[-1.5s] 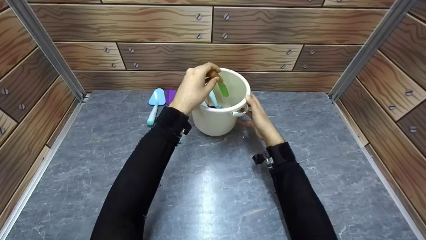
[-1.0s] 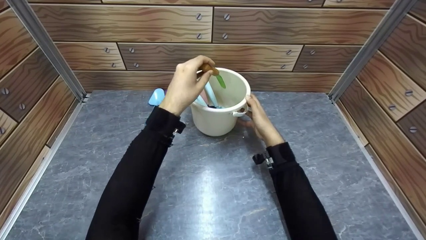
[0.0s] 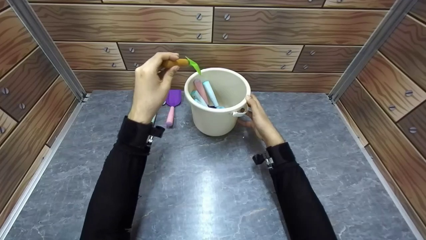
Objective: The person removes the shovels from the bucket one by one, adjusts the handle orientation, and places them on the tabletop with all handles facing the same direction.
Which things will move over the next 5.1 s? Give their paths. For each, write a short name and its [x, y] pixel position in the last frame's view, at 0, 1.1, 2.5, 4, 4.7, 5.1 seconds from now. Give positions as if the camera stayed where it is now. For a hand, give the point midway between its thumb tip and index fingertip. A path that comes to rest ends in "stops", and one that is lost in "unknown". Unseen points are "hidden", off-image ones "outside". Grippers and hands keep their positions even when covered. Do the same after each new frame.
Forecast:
green trowel with wooden handle: [186, 62] [157, 72] [139, 95] [132, 105] stops
left hand: [185, 68] [155, 81] [139, 101] [135, 110] [139, 113] [140, 116]

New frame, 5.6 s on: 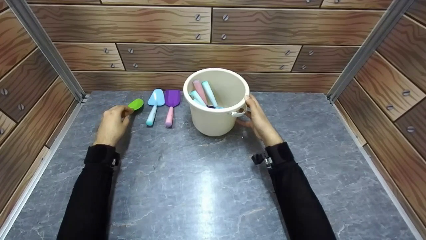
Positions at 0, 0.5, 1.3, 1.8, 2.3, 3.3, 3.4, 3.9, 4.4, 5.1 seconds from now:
left hand: [139, 117] [142, 118] [143, 124] [144, 123] [150, 110] [179, 92] [183, 91] [201, 91] [218, 97] [228, 104]

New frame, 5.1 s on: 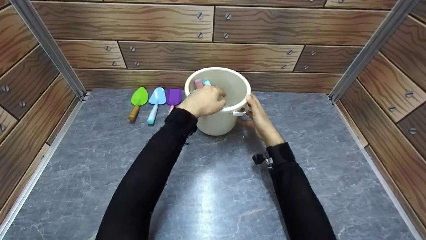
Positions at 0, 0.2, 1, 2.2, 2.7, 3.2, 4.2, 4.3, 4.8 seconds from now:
light blue square-bladed shovel: hidden hidden hidden hidden [220, 94] [218, 96] [213, 92] [213, 91] [209, 89]
left hand: [230, 104] [227, 110] [221, 113] [223, 108] [229, 94] [228, 91] [223, 81] [222, 80] [215, 76]

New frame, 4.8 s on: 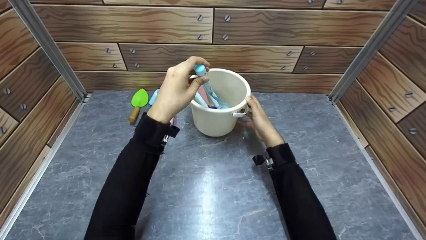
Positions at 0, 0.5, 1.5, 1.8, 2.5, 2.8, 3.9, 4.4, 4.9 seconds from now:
light blue square-bladed shovel: [209, 90] [199, 83] [173, 83] [163, 85] [141, 87] [136, 90] [118, 98] [113, 102] [110, 105]
left hand: [215, 78] [201, 76] [171, 82] [160, 84] [140, 88] [135, 90] [123, 101] [119, 106] [117, 108]

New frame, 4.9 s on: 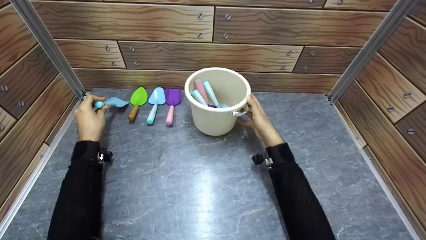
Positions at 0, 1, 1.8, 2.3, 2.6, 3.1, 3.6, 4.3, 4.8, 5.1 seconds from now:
light blue square-bladed shovel: [110, 103] [115, 104] [120, 102] [120, 101] [121, 99] [118, 102] stops
left hand: [116, 106] [122, 112] [124, 117] [127, 116] [132, 107] [147, 100] [162, 96] [184, 96] [193, 97] [198, 99]

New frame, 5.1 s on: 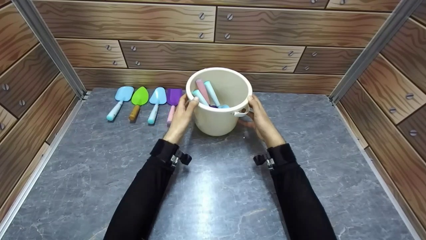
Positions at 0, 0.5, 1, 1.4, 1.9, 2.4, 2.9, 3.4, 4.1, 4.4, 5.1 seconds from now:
light blue shovel with teal-tipped handle: [213, 95] [213, 95] [213, 95] [213, 95] [213, 95] [213, 95] [213, 95] [208, 93] [211, 95] [214, 93] [222, 87]
right hand: [252, 101] [250, 104] [254, 101] [257, 90] [237, 84] [221, 87] [217, 90] [212, 96] [216, 97] [218, 89] [226, 77]

